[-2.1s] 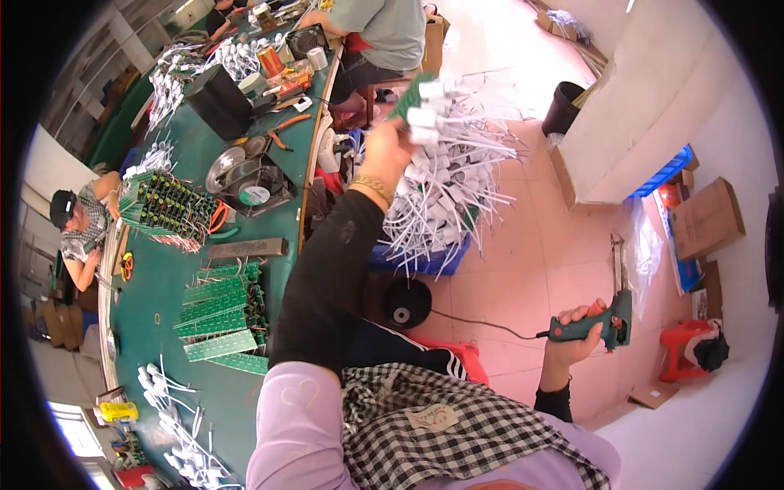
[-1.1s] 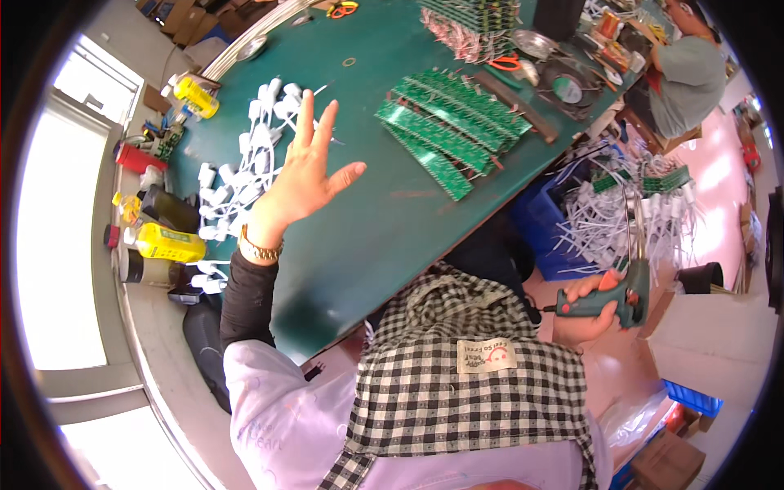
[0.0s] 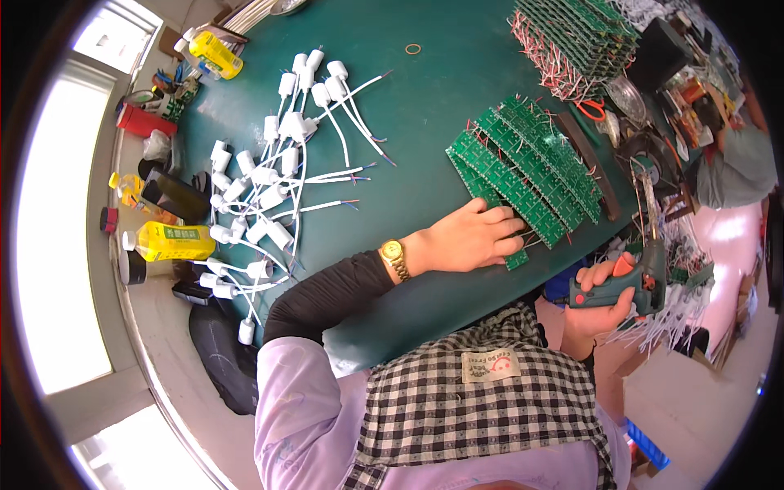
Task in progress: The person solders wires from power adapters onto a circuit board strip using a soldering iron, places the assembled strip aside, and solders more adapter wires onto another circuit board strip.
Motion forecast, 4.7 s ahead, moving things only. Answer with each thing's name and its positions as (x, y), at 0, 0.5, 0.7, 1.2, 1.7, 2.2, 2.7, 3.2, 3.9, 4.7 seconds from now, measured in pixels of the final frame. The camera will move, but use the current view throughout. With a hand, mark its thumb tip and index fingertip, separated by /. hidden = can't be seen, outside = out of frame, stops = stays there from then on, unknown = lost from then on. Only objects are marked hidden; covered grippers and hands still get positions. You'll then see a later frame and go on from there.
green soldering gun: (650, 266) (650, 263) (655, 278) (648, 275) (648, 281) (642, 281) (623, 288) (626, 309) (619, 296) (615, 301)
green circuit board strip: (488, 211) (455, 254) (455, 254) (460, 261) (454, 258) (436, 267) stops
green circuit board strip: (512, 187) (522, 188) (507, 191) (484, 249) (478, 241) (459, 250) stops
white power adapter with cable: (337, 70) (337, 70) (337, 70) (337, 70) (337, 70) (331, 74) (314, 155) stops
left hand: (499, 264)/(518, 243) (497, 240)/(517, 215) (489, 201)/(518, 185) (461, 280)/(489, 245) (471, 251)/(493, 224) (360, 105)/(329, 85) (290, 211)/(302, 209) (320, 82)/(307, 69) (318, 168)/(317, 165) (149, 100)/(162, 67)
right hand: (634, 289)/(626, 254) (634, 285)/(627, 250) (639, 302)/(633, 264) (633, 300)/(626, 264) (631, 305)/(625, 269) (627, 304)/(620, 272) (612, 309)/(604, 282) (609, 326)/(604, 298) (600, 320)/(594, 289) (598, 322)/(593, 291)

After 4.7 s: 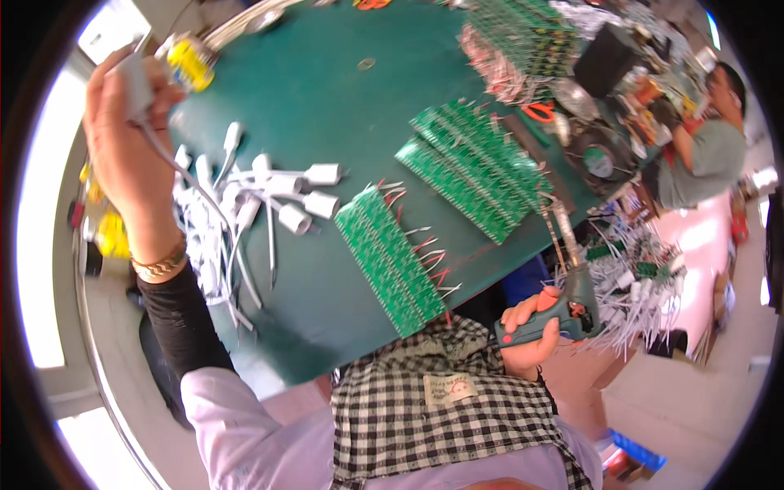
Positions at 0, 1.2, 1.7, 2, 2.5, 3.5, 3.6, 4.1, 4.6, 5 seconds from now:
green soldering gun: (576, 294) (480, 243) (487, 226) (487, 226) (473, 227) (421, 263) (422, 262) (463, 241) (443, 175) (458, 196)
white power adapter with cable: (135, 88) (312, 226) (318, 228) (316, 230) (320, 232) (322, 233) (322, 232) (325, 231) (325, 230) (320, 235)
left hand: (121, 79)/(136, 56) (319, 220)/(313, 216) (322, 223)/(316, 216) (321, 228)/(316, 221) (328, 230)/(323, 225) stops
right hand: (559, 319)/(550, 287) (470, 296)/(455, 260) (479, 276)/(464, 247) (480, 276)/(464, 248) (463, 283)/(450, 247) (419, 315)/(417, 304) (419, 313)/(418, 305) (440, 301)/(440, 260) (436, 237)/(429, 201) (453, 253)/(440, 224)

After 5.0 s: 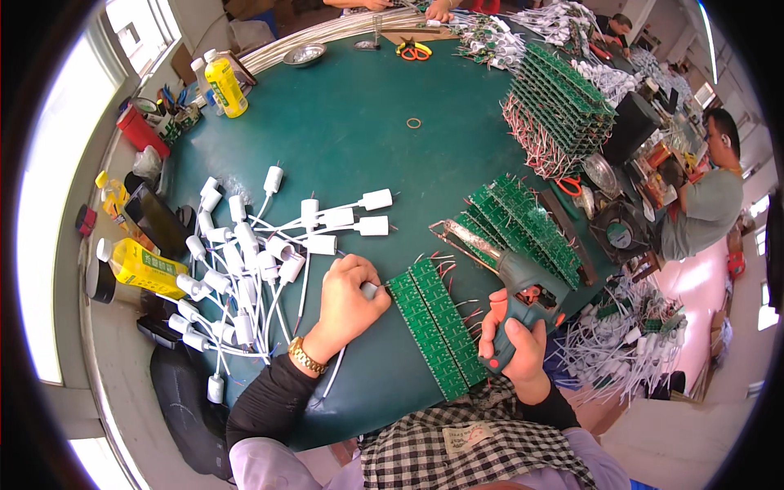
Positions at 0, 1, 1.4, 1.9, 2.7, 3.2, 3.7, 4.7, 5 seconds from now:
green soldering gun: (517, 271) (489, 298) (470, 306) (473, 307) (525, 283) (530, 287) (530, 290) (539, 297) (537, 295)
white power adapter with cable: (374, 225) (374, 225) (374, 225) (374, 225) (374, 225) (374, 225) (374, 225) (380, 217) (379, 277)
left hand: (376, 290)/(371, 286) (378, 282)/(377, 279) (378, 281)/(376, 279) (377, 280)/(377, 278) (379, 281)/(375, 277) (376, 282)/(372, 279) (373, 283)/(370, 283) (381, 227)/(390, 207) (383, 286)/(417, 273)
right hand: (510, 322)/(497, 294) (489, 356)/(474, 321) (477, 356)/(465, 334) (477, 358)/(465, 333) (531, 334)/(504, 306) (535, 335)/(507, 308) (535, 337)/(507, 310) (537, 346)/(514, 313) (535, 345)/(512, 311)

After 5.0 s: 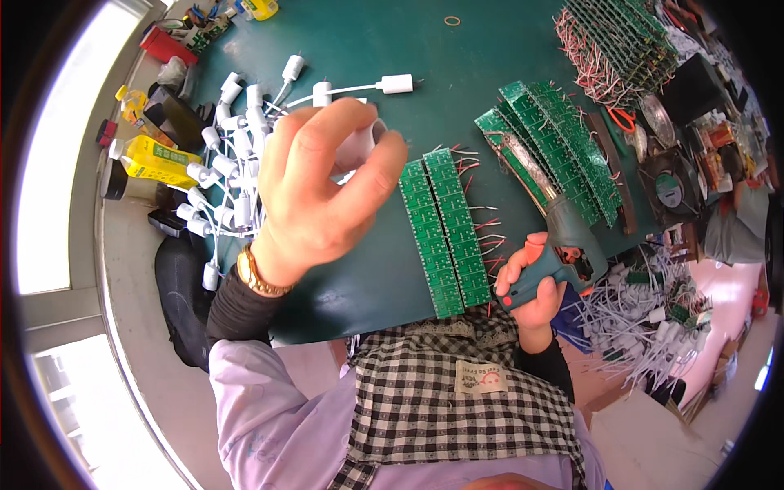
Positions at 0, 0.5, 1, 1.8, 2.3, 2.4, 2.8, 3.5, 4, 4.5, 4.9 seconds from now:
green soldering gun: (565, 222) (547, 208) (539, 220) (514, 217) (488, 235) (489, 237) (493, 238) (493, 245) (490, 261) (552, 238) (560, 223)
white power adapter with cable: (358, 145) (385, 196) (386, 191) (387, 184) stops
left hand: (368, 160)/(399, 141) (392, 195)/(389, 190) (394, 213)/(397, 203) (393, 185)/(391, 182) stops
right hand: (551, 281)/(533, 235) (551, 279)/(518, 236) (533, 283)/(510, 243) (508, 288)/(490, 245) (475, 299)/(471, 269) (475, 301)/(471, 286) (476, 303)/(474, 286) (476, 310)/(472, 293) (463, 324)/(469, 302) (534, 299)/(521, 249) (550, 281)/(530, 236)

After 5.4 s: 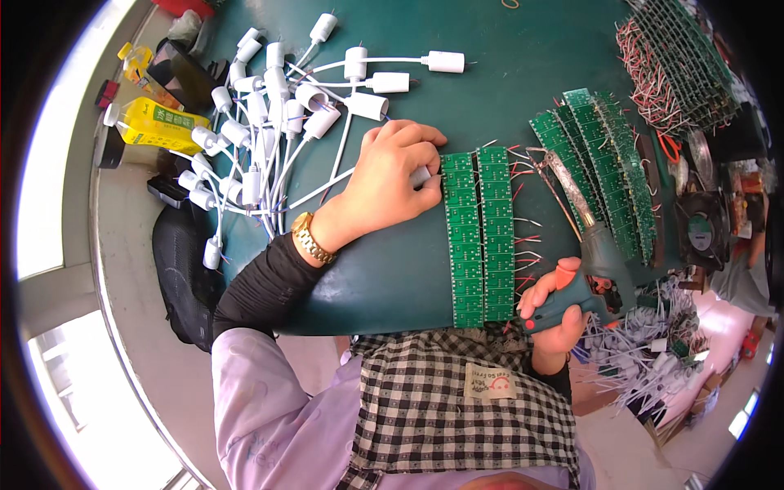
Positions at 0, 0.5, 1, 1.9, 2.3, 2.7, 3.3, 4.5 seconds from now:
green soldering gun: (600, 251) (608, 269) (592, 279) (589, 282) (526, 279) (521, 281) (584, 307) (561, 291)
white power adapter with cable: (446, 61) (449, 60) (441, 59) (423, 195) (425, 197) (427, 196) (433, 192) (421, 202)
left hand: (426, 176)/(425, 173) (450, 68)/(451, 48) (443, 91)/(481, 81) (427, 198)/(433, 192) (428, 196)/(431, 194) (429, 193)/(434, 190) (434, 190)/(436, 186) (429, 198)/(431, 190)
right hand: (581, 311)/(566, 258) (578, 321)/(570, 263) (561, 330)/(557, 276) (558, 345)/(550, 284) (500, 343)/(498, 299) (491, 344)/(495, 311) (542, 363)/(549, 294) (530, 343)/(526, 292)

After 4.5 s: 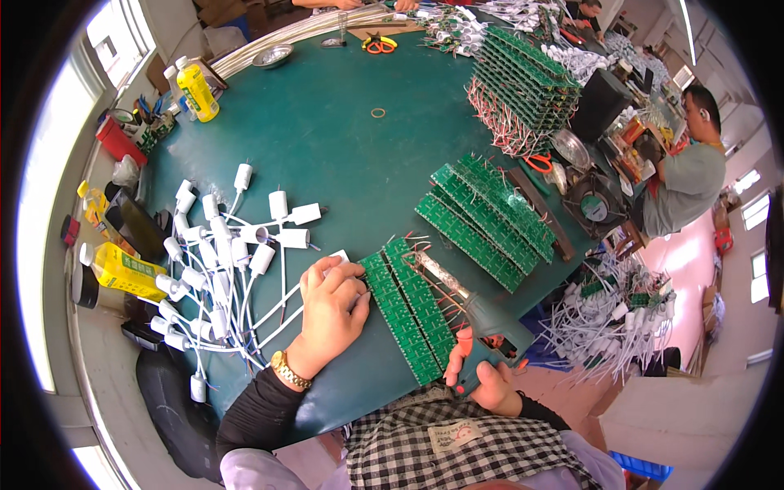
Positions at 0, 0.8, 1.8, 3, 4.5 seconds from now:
green soldering gun: (488, 317) (472, 328) (492, 327) (534, 279) (539, 291)
white power adapter with cable: (306, 213) (306, 213) (306, 213) (306, 213) (279, 177)
left hand: (360, 297)/(359, 290) (360, 295)/(362, 292) (363, 294)/(361, 293) (364, 302)/(368, 288) (286, 173)/(277, 171)
right hand: (483, 365)/(462, 333) (468, 382)/(452, 345) (483, 376)/(467, 340) (525, 325)/(503, 288) (524, 338)/(509, 295)

